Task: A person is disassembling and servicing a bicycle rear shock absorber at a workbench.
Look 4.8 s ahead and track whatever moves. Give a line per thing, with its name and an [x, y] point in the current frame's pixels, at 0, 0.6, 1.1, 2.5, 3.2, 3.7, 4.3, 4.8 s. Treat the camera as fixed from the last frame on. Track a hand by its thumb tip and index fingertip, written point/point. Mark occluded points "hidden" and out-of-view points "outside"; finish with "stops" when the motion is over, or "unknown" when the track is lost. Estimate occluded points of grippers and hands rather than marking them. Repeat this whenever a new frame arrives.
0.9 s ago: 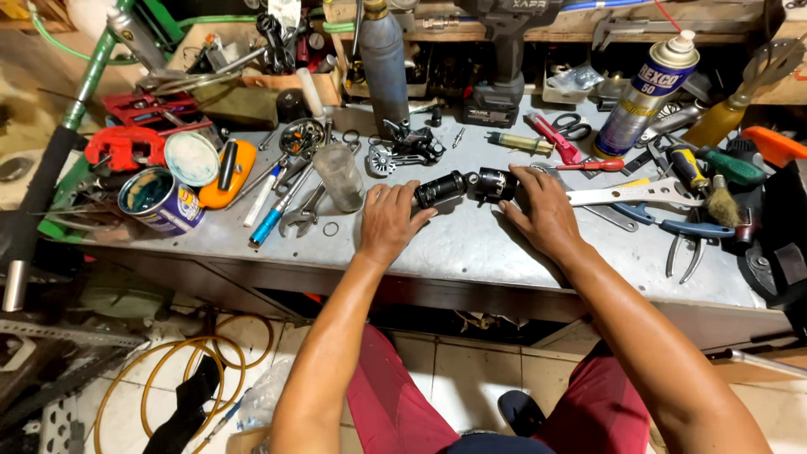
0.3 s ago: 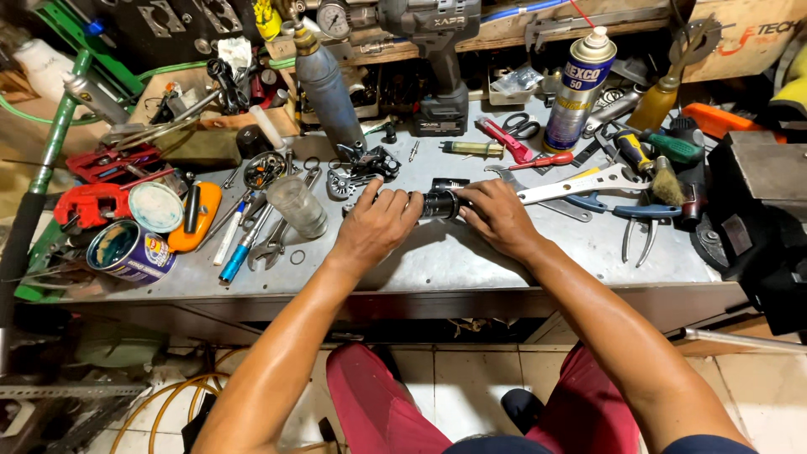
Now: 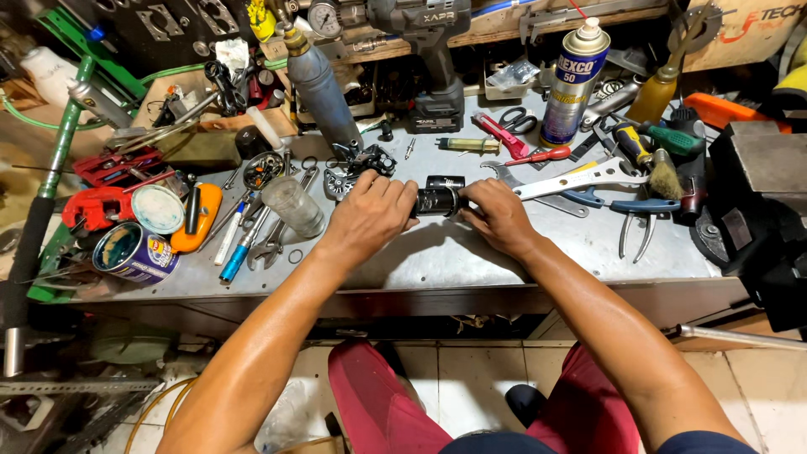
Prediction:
black cylindrical shock absorber body: [432, 202] [431, 206] [437, 219] [441, 226] [444, 228] [449, 235] [444, 233] [443, 235]
left hand: [418, 210]/[410, 184] [420, 226]/[407, 188] [426, 235]/[412, 197] [428, 245]/[418, 208] [430, 249]/[418, 211] [432, 247]/[425, 220] [429, 256]/[420, 221] [424, 253]/[417, 218]
right hand: [457, 209]/[458, 196] [463, 191]/[458, 217] [472, 212]/[467, 207] [477, 211]/[472, 233] [481, 222]/[478, 237] [484, 230]/[483, 247] [488, 240]/[484, 226] [480, 238]/[482, 233]

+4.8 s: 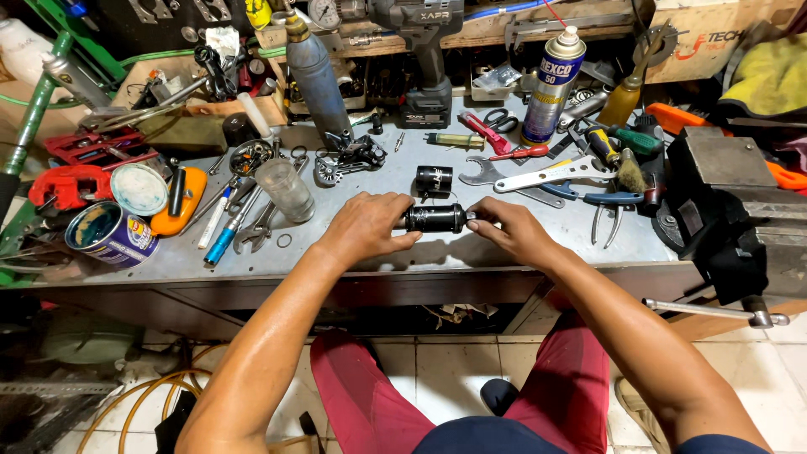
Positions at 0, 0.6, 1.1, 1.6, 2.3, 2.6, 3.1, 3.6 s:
right hand: [469, 223]/[470, 218] [470, 225]/[469, 216] [470, 222]/[468, 210] [469, 225]/[468, 213] [465, 211]/[460, 234] [466, 223]/[463, 211] [468, 222]/[464, 219] [471, 227]/[467, 217]

